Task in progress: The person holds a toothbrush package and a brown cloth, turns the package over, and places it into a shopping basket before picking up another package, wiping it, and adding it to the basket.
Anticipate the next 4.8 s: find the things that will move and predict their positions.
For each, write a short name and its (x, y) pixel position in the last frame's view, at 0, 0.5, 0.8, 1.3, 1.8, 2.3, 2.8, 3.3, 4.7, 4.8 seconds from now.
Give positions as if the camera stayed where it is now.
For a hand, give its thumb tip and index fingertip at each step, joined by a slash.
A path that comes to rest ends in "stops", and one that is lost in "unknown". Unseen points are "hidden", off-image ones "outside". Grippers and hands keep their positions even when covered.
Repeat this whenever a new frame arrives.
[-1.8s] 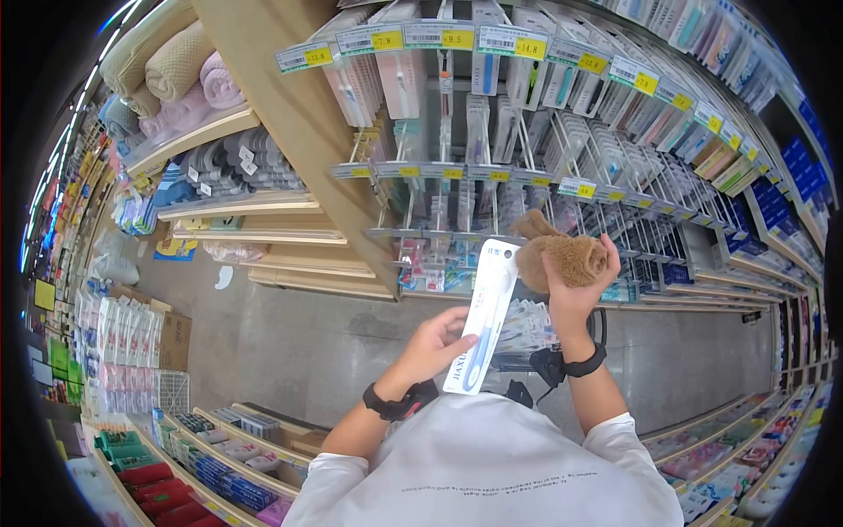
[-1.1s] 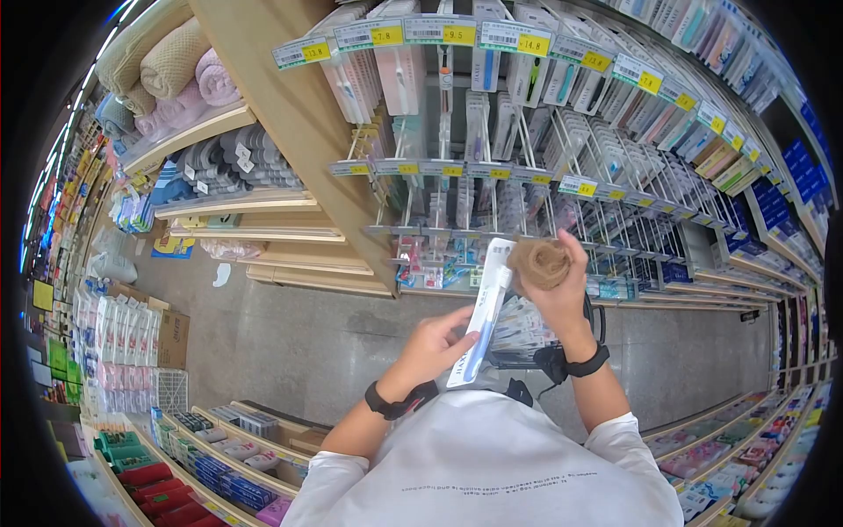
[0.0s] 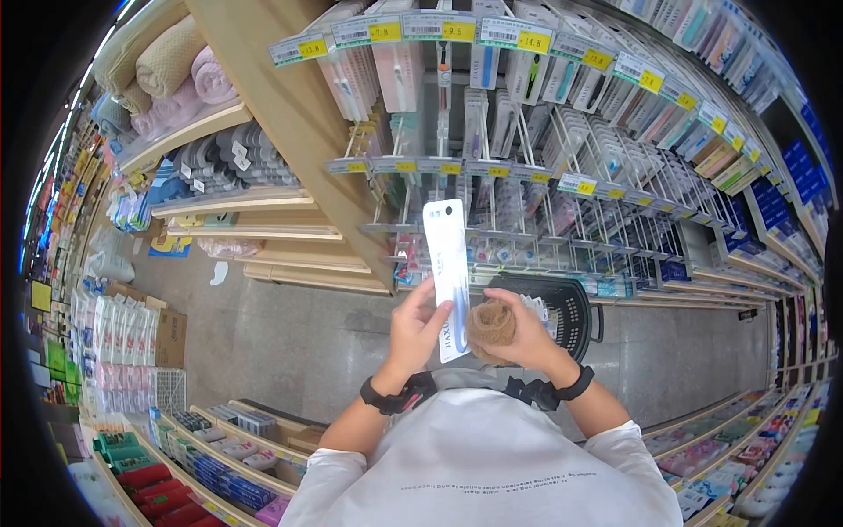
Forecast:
blue toothbrush package: (449, 279) (430, 276) (472, 276) (488, 285) (493, 296) (508, 306) (502, 296) (490, 305) (394, 249) (393, 249)
brown cloth: (491, 329) (495, 340) (485, 340) (489, 338) (517, 324) (551, 293) (526, 312) (509, 300) (457, 328) (478, 305)
left hand: (451, 305)/(442, 275) (440, 301)/(429, 291) (458, 323)/(459, 314) (469, 326)/(477, 295) (477, 358)/(486, 311) (477, 364)/(494, 325) (471, 355)/(486, 319) (473, 351)/(482, 310) (390, 285)/(401, 264) (396, 285)/(400, 263)
right hand: (484, 343)/(489, 289) (484, 354)/(489, 300) (472, 344)/(484, 298) (479, 331)/(509, 296) (511, 298)/(542, 271) (563, 263)/(565, 245) (532, 293)/(534, 264) (518, 303)/(519, 262) (473, 331)/(464, 303) (490, 304)/(498, 277)

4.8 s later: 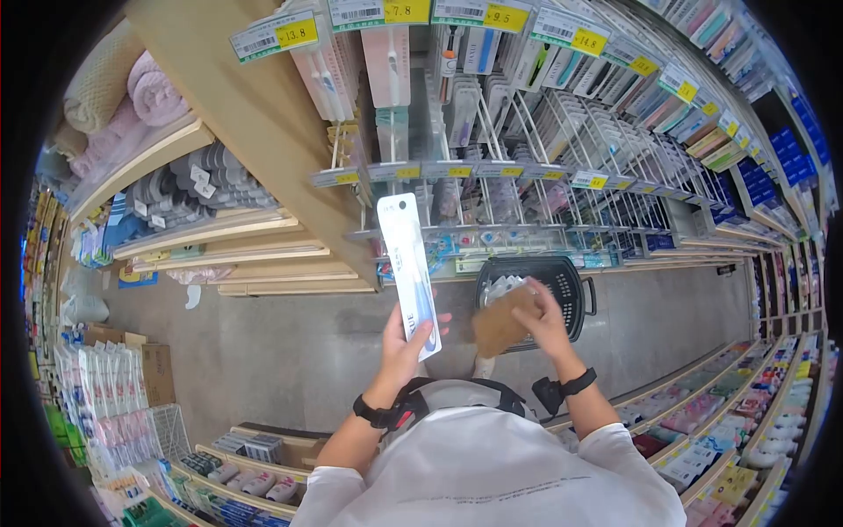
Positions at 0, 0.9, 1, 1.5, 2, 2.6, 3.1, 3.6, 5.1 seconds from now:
blue toothbrush package: (411, 275) (474, 224) (474, 219) (480, 216) (479, 212) (482, 210) (478, 212) (473, 179) hidden
brown cloth: (506, 320) (525, 220) (521, 221) (529, 213) stops
left hand: (424, 319)/(419, 289) (476, 260)/(467, 241) (479, 255)/(468, 236) (485, 245)/(481, 225) (485, 243)/(478, 222) (493, 239)/(484, 220) (489, 233)/(478, 219) (480, 213)/(468, 200) (474, 203)/(463, 177)
right hand: (515, 315)/(520, 286) (552, 195)/(556, 195) (550, 198)/(556, 199) (551, 201)/(561, 195) (495, 256)/(488, 237) (495, 251)/(493, 236) (489, 242)/(492, 231) (484, 218)/(487, 210) (478, 198)/(480, 176)

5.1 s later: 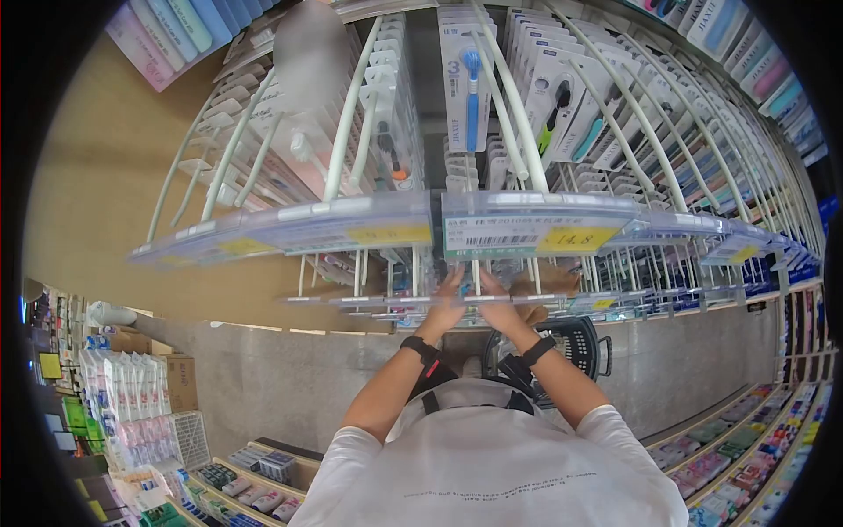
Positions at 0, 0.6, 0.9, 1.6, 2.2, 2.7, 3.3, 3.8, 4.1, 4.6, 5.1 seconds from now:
left hand: (469, 294)/(460, 264) (463, 355)/(464, 338) (444, 373)/(446, 364) (383, 420)/(385, 415) (417, 429)/(423, 423) (491, 403)/(500, 395) (525, 374)/(533, 367) (529, 366)/(533, 360) (527, 364)/(533, 356) (514, 378)/(516, 373) (497, 386)/(494, 382)
right hand: (472, 293)/(476, 266) (535, 352)/(532, 337) (565, 378)/(565, 369) outside (591, 490)/(594, 491) (620, 435)/(623, 434) (565, 413)/(566, 411) (569, 401)/(580, 387) (563, 402)/(572, 388) (568, 402)/(578, 387) (565, 412)/(576, 396)

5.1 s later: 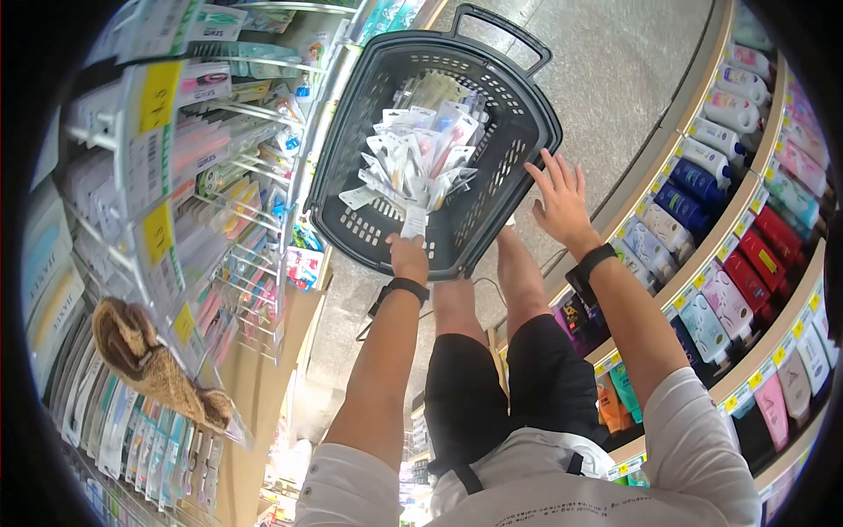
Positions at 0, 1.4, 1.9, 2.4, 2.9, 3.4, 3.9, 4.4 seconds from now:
purple toothbrush package: (414, 224) (375, 399) (316, 484) outside outside hidden hidden hidden
left hand: (416, 264)/(411, 258) (402, 416)/(397, 405) (337, 491)/(329, 484) outside unknown
right hand: (542, 202)/(527, 166) (694, 264)/(721, 229) (712, 207)/(723, 180) outside outside unknown

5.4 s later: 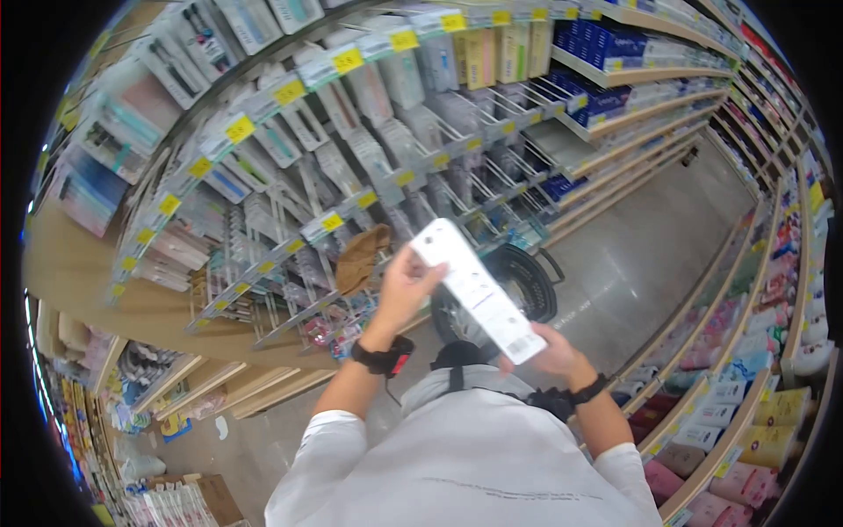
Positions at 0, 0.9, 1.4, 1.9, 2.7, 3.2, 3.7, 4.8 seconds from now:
brown cloth: (362, 258) (362, 258) (362, 258) (362, 258) (362, 258) (356, 258) (332, 259) (313, 299)
purple toothbrush package: (478, 291) (459, 301) (432, 314) (389, 330) (307, 367) (286, 409) (282, 395) (305, 319)
left hand: (445, 268)/(437, 244) (470, 339)/(469, 320) (448, 348)/(451, 323) (423, 354)/(417, 330) (327, 364)/(318, 342) (297, 403)/(285, 386) (286, 386)/(287, 378) (306, 337)/(312, 330)
right hand: (533, 321)/(499, 343) (501, 368)/(500, 334) (591, 388)/(593, 375) (390, 515)/(346, 517) (330, 286)/(329, 276) (357, 287)/(343, 274) (334, 261)/(325, 251) (291, 277)/(298, 279)

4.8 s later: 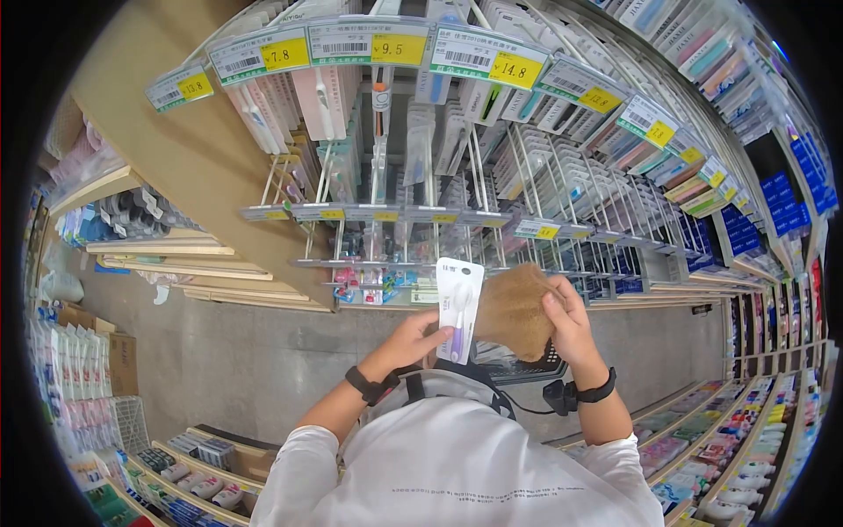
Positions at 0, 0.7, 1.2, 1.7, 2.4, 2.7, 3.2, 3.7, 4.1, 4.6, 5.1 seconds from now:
brown cloth: (514, 311) (481, 342) (486, 314) (490, 317) (488, 302) (484, 315) (480, 311) (486, 326) (509, 293) (490, 315) (532, 315)
purple toothbrush package: (457, 310) (465, 310) (448, 291) (448, 299) (454, 298) (453, 301) (446, 290) (461, 289) (458, 281) (498, 302) (548, 298)
left hand: (451, 332)/(457, 326) (453, 334)/(463, 323) (436, 313)/(440, 301) (430, 315)/(436, 305) (440, 320)/(455, 312) (440, 323)/(455, 314) (438, 311)/(450, 304) (451, 309)/(460, 307) (450, 300)/(455, 296) (476, 335)/(481, 317) (495, 355)/(498, 331)
right hand: (544, 294)/(535, 292) (465, 356)/(459, 318) (490, 307)/(491, 291) (488, 321)/(491, 300) (489, 303)/(492, 290) (511, 288)/(462, 296) (497, 299)/(493, 297) (489, 331)/(497, 304) (536, 300)/(525, 284) (494, 321)/(497, 298) (546, 318)/(549, 300)

